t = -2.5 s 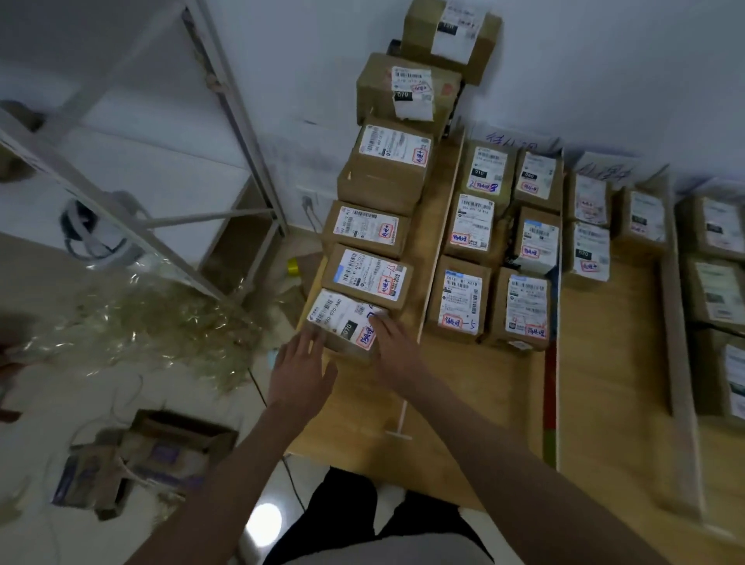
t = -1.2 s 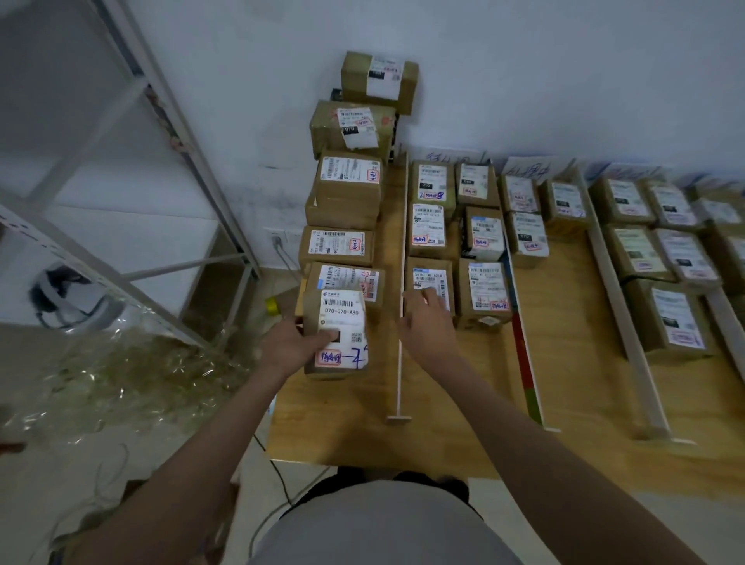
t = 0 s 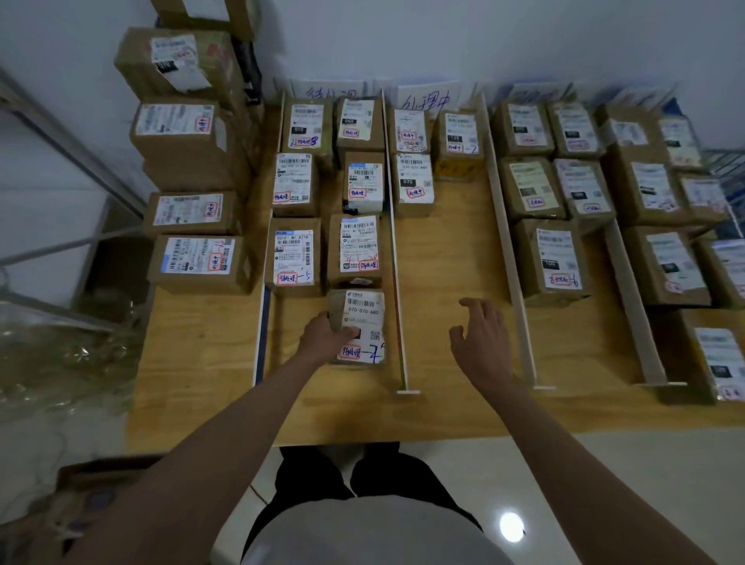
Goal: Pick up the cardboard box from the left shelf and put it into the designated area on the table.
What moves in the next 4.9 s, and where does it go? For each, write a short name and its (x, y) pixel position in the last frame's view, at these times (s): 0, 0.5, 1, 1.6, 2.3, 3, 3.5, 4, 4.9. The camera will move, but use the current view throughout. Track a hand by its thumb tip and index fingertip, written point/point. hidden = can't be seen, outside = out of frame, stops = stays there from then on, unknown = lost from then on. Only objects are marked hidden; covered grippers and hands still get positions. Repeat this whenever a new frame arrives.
cardboard box with white label and red stamp: (184, 134) (184, 134) (184, 134) (184, 134) (184, 134) (185, 134) (184, 142) (203, 186) (454, 218)
left hand: (357, 328)/(343, 321) (365, 336)/(336, 299) (363, 351)/(342, 308) (344, 311)/(323, 271) (174, 262)/(149, 235) (142, 136)/(118, 117) (136, 123)/(123, 115) (166, 144)/(161, 131) (366, 214)/(358, 189)
right hand: (461, 327)/(464, 302) (461, 313)/(462, 285) (461, 318)/(461, 289) (442, 298)/(445, 265) (300, 251)/(306, 223) (192, 139)/(204, 128) (195, 138)/(213, 137) (197, 178)/(221, 188) (469, 227)/(468, 238)

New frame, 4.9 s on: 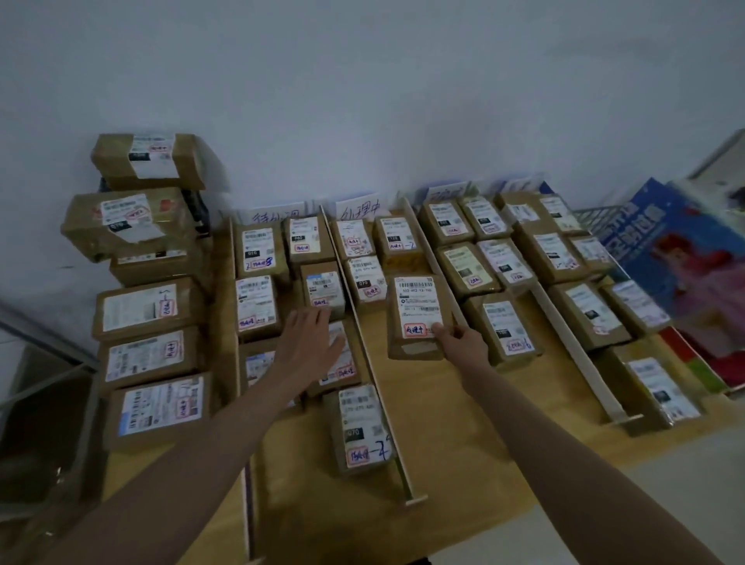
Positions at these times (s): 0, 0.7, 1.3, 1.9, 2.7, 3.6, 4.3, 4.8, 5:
cardboard box with white label and red stamp: (418, 315) (420, 288) (410, 275) stops
long taped cardboard box with red print: (128, 221) (128, 221) (128, 221) (128, 221) (128, 221) (134, 219) (151, 251) (192, 297) (218, 302)
left hand: (343, 330)/(329, 307) (384, 302)/(366, 283) (377, 297)/(360, 281) (321, 297)/(297, 280) (142, 330)/(122, 308) (94, 245)/(65, 229) (74, 276)/(88, 287) (122, 302)/(143, 315) (166, 322)/(177, 330)
right hand: (435, 323)/(436, 331) (434, 293)/(441, 301) (429, 278)/(438, 275) (397, 267)/(396, 244) (263, 304)/(268, 280) (155, 234)/(160, 215) (186, 221)/(195, 219) (215, 244)/(207, 240) (237, 248)/(228, 244)

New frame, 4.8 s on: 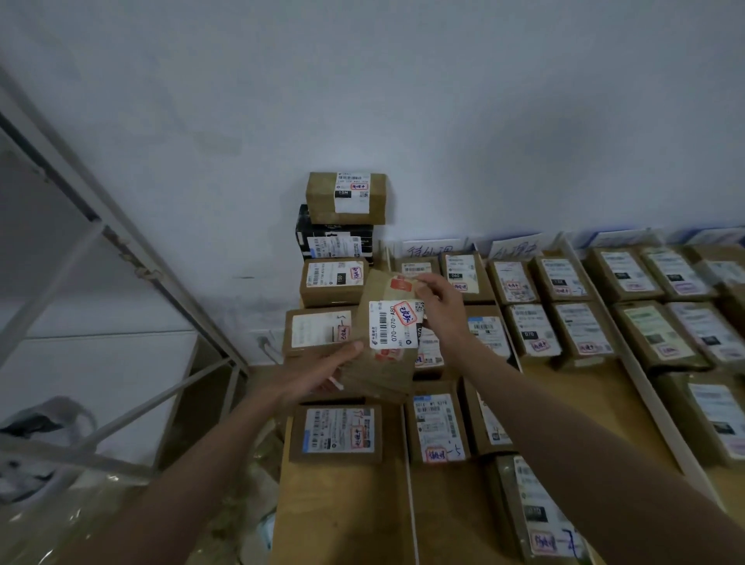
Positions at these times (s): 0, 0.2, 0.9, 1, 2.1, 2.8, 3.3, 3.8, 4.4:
long taped cardboard box with red print: (388, 333) (413, 343) (478, 376) (496, 383) outside outside outside outside outside
left hand: (361, 341)/(354, 348) (398, 367)/(384, 368) (476, 388)/(454, 395) (498, 395)/(470, 397) outside outside outside outside outside
right hand: (420, 286)/(414, 281) (443, 293)/(436, 289) (572, 369)/(575, 347) (596, 391)/(598, 365) outside outside outside outside outside

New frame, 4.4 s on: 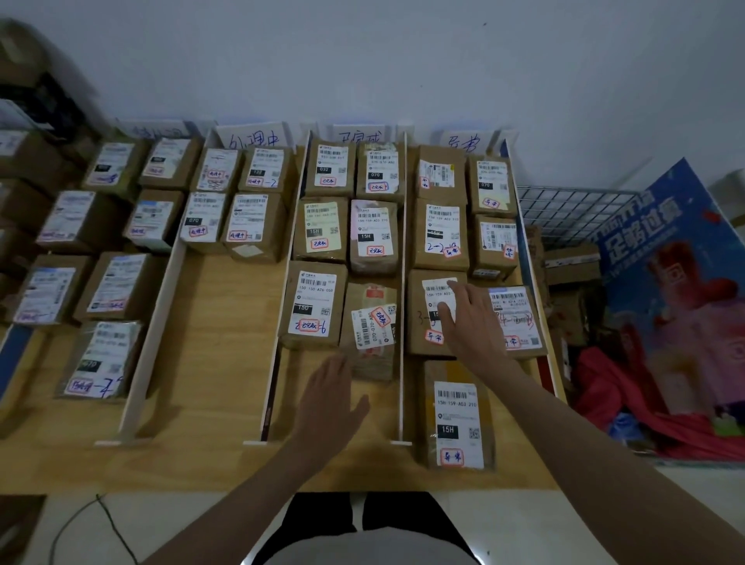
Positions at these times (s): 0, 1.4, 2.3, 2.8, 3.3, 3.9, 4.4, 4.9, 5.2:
left hand: (368, 392)/(353, 353) (244, 323)/(221, 297) outside outside outside outside outside outside outside
right hand: (443, 303)/(450, 283) (346, 296)/(350, 263) outside outside outside outside outside outside outside

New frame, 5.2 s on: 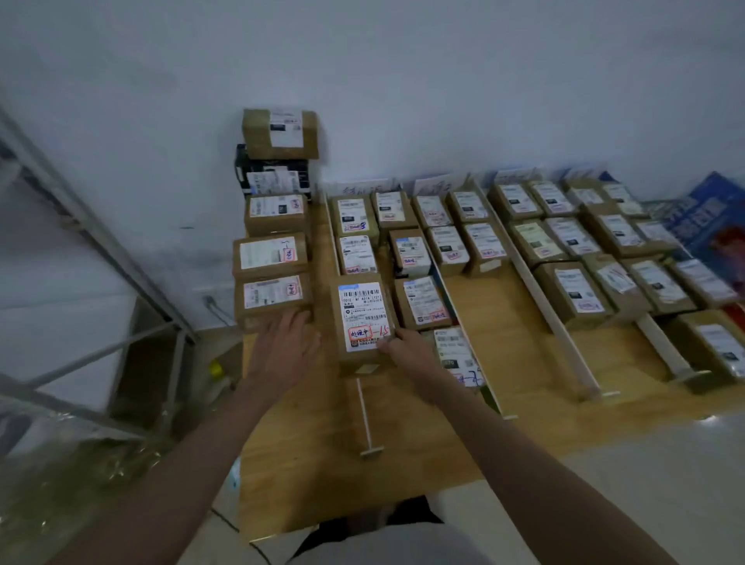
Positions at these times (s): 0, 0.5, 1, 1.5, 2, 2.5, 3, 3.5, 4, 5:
cardboard box with blue-cornered label: (362, 320) (483, 293) (502, 305) (475, 301) (478, 291) stops
small cardboard box with barcode label: (274, 296) (274, 296) (274, 296) (274, 296) (274, 296) (274, 296) (274, 296) (278, 296) (281, 323) (284, 324)
left hand: (317, 334)/(307, 315) (428, 322)/(414, 304) (470, 318)/(451, 300) (451, 314)/(434, 301) (432, 303)/(413, 290) (358, 307)/(332, 289) (266, 316)/(249, 298) (259, 327)/(248, 308) (266, 318)/(246, 299) (274, 317)/(270, 322)
right hand: (381, 342)/(377, 336) (510, 312)/(503, 307) (533, 318)/(522, 315) (505, 311)/(496, 309) (499, 279)/(498, 270) (431, 269)/(428, 249) (340, 291)/(341, 275) (314, 311)/(301, 284) (296, 356)/(282, 334) (356, 294)/(358, 270)

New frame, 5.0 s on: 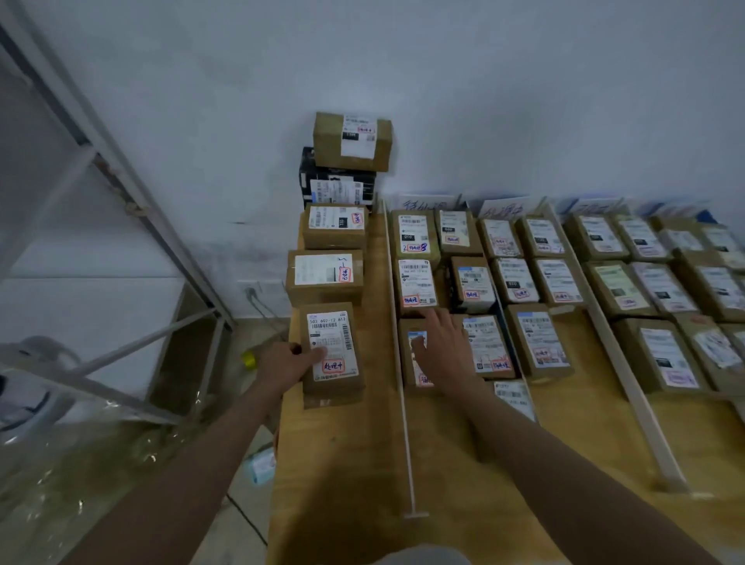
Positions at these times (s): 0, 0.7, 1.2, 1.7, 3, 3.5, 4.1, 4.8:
small cardboard box with barcode label: (331, 351) (464, 340) (600, 393) (638, 382) (587, 350) (586, 340) stops
left hand: (324, 349)/(318, 352) (467, 338)/(457, 333) (624, 396)/(596, 404) (668, 384)/(638, 392) (620, 374)/(581, 330) (612, 374)/(577, 324) (636, 386)/(590, 351) (465, 415)/(423, 389)
right hand: (416, 337)/(420, 309) (585, 377)/(595, 351) outside outside (680, 333)/(676, 313) (699, 342)/(693, 323) (732, 385)/(722, 360) (591, 381)/(582, 347)

